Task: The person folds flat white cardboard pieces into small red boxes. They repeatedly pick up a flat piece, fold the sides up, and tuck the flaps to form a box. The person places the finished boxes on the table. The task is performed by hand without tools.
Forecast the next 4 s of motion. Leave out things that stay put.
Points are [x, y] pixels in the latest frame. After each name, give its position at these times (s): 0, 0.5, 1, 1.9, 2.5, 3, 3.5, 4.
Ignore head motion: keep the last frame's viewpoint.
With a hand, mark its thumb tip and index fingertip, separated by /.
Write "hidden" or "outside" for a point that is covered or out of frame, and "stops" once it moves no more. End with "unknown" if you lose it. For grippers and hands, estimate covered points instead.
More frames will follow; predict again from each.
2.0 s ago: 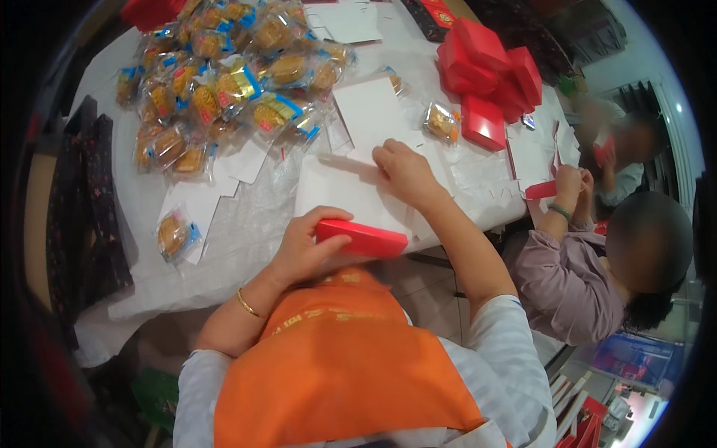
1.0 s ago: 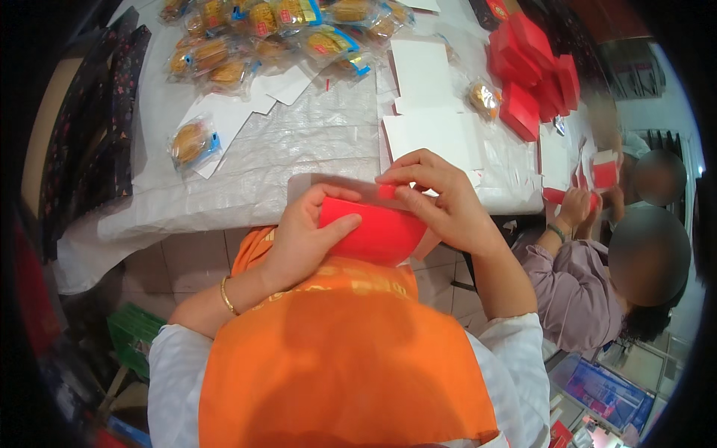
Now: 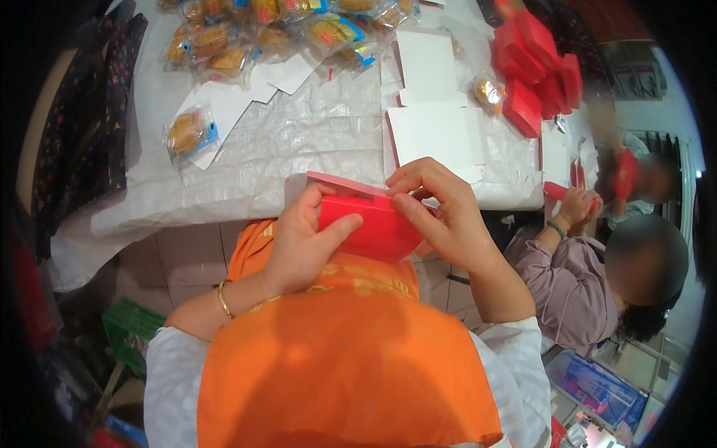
left hand: [358, 217]/[355, 196] [354, 213]/[361, 204] [349, 206]/[360, 197] [340, 194]/[354, 193] [333, 187]/[353, 187] [333, 185]/[352, 191] [337, 185]/[339, 188] [342, 182]/[337, 186]
right hand: [398, 198]/[400, 193] [389, 203]/[395, 199] [384, 198]/[391, 195] [384, 209]/[384, 202] [386, 204]/[376, 198] [386, 211]/[376, 206] [383, 211]/[385, 202] [381, 211]/[383, 203]

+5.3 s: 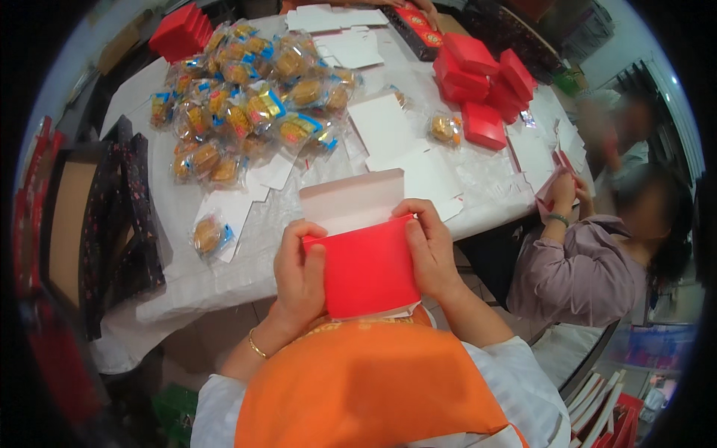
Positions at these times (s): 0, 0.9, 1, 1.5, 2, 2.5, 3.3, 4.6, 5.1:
red cardboard box: [365, 258] [370, 278] [369, 279] [368, 284] [373, 283] [373, 284] [413, 167] [352, 282] [336, 262]
left hand: [319, 246]/[319, 236] [323, 243]/[327, 220] [326, 246]/[334, 224] [326, 252]/[340, 242] [348, 257]/[357, 241] [350, 262]/[358, 242] [293, 216]/[283, 187] [302, 273]/[313, 271] [295, 255]/[300, 256]
right hand: [405, 223]/[398, 212] [413, 227]/[403, 222] [412, 228]/[403, 222] [413, 243]/[393, 237] [418, 256]/[397, 248] [416, 261]/[402, 250] [459, 179]/[459, 160] [391, 248]/[391, 256] [313, 150]/[300, 125]

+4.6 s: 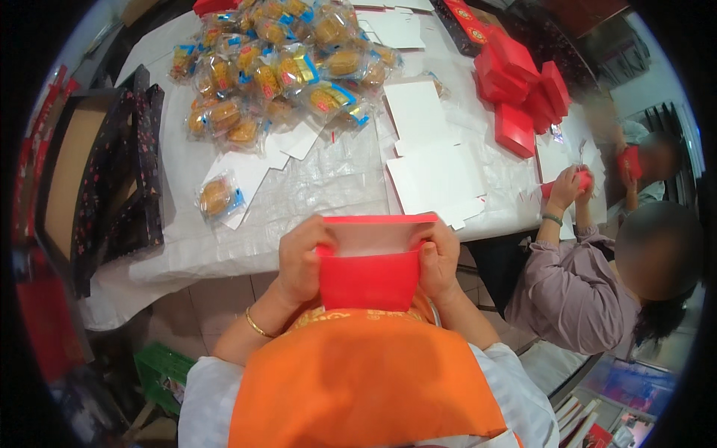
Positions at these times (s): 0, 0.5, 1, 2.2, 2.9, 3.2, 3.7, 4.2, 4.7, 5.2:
red cardboard box: [370, 269] [354, 244] [347, 239] [373, 268] [373, 267] [371, 269] [374, 270] [371, 269] [378, 265] [371, 268]
wrapped mooncake: [328, 99] [326, 97] [386, 122] [376, 255] hidden hidden hidden hidden hidden hidden
left hand: [321, 253]/[329, 251] [311, 231]/[316, 232] [314, 227]/[309, 235] [322, 256]/[336, 246] [323, 237]/[334, 213] [327, 237]/[341, 222] [337, 231]/[349, 225] [343, 243]/[355, 228] [341, 247]/[338, 225] [337, 253]/[338, 237]
right hand: [415, 239]/[412, 248] [342, 123]/[333, 95] [390, 151]/[413, 104] [432, 249]/[414, 238] [424, 232]/[409, 212] [423, 233]/[404, 222] [426, 240]/[406, 227] [421, 253]/[407, 237] [430, 243]/[410, 234] [414, 244]/[402, 234]

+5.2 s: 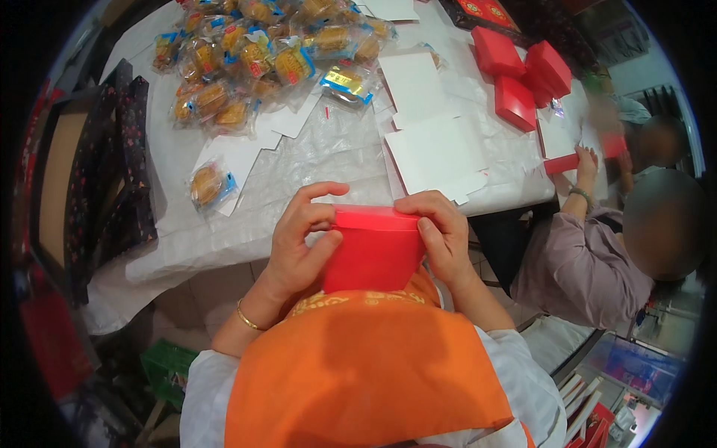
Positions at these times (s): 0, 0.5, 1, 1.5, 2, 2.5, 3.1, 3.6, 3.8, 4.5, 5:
red cardboard box: [374, 249] [362, 251] [363, 253] [363, 255] [364, 254] [369, 248] [370, 248] [383, 168] [487, 105] [530, 97] [530, 97]
left hand: [337, 234]/[337, 217] [331, 235]/[337, 226] [329, 236]/[331, 233] [327, 225]/[327, 229] [328, 224]/[328, 225] [330, 222]/[340, 216] [339, 226]/[337, 205] [351, 155]/[331, 125] [340, 167]/[311, 121] [283, 227]/[286, 203] [279, 256]/[282, 241]
right hand: [418, 221]/[405, 211] [394, 222]/[372, 209] [390, 220]/[375, 210] [391, 220]/[372, 211] [392, 221]/[375, 214] [416, 224]/[403, 217] [395, 223]/[396, 197] [407, 182]/[411, 157] [498, 119]/[493, 111] [415, 271]/[415, 274] [375, 279]/[380, 282]

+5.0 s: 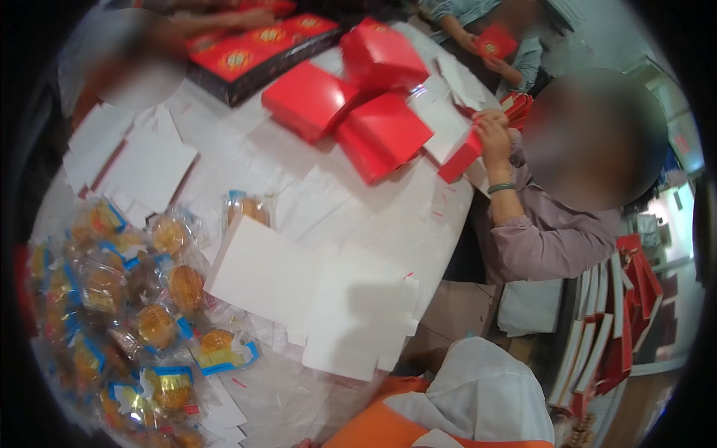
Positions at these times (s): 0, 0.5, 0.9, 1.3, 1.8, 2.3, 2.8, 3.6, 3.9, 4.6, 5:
flat white and red box blank: [325, 297] [325, 297] [325, 297] [331, 282] [310, 303] [312, 394] [318, 392] [322, 399] [332, 417] [323, 409] [295, 379]
left hand: outside/[305, 436] outside/[322, 442] [316, 447]/[313, 435] [315, 435]/[308, 428] [287, 384]/[255, 368] [290, 430]/[263, 415] [305, 441]/[274, 432] [271, 403]/[264, 402] [283, 419]/[278, 412] outside [221, 427]/[184, 433]
right hand: [377, 363]/[382, 358] [366, 368]/[370, 360] [390, 361]/[387, 349] [381, 251]/[389, 219] [365, 264]/[371, 257] [366, 343]/[349, 337] [303, 354]/[290, 340] [308, 362]/[295, 357] [323, 371]/[305, 377] [314, 368]/[302, 369] [303, 335]/[304, 332]

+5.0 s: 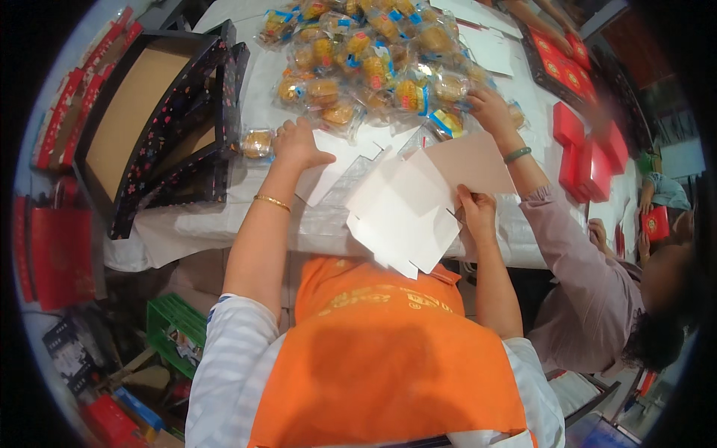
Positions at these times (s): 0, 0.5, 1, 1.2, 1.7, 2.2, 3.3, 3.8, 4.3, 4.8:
flat white and red box blank: [417, 202] [450, 187] [470, 181] [485, 205] [514, 245] [521, 277] [397, 197] [398, 184] [385, 204] [390, 239]
flat white and red box blank: [342, 155] [359, 178] [386, 143] [405, 166] [500, 153] [500, 151] [342, 144] [341, 135] [335, 140] [335, 140]
left hand: [331, 159]/[300, 131] [342, 165]/[340, 162] [367, 126]/[372, 129] [392, 149]/[392, 135] [481, 138]/[481, 120] [484, 154]/[478, 148] [320, 191]/[327, 190] [338, 193]/[338, 182] [339, 222]/[342, 185] [332, 254]/[349, 252]
right hand: [459, 189]/[458, 191] [494, 179]/[490, 175] [510, 178]/[507, 175] [523, 199]/[519, 199] [563, 267]/[567, 258] [574, 290]/[577, 279] [440, 169]/[436, 167] [428, 146]/[423, 148] [409, 162]/[412, 166] [412, 158]/[407, 140]

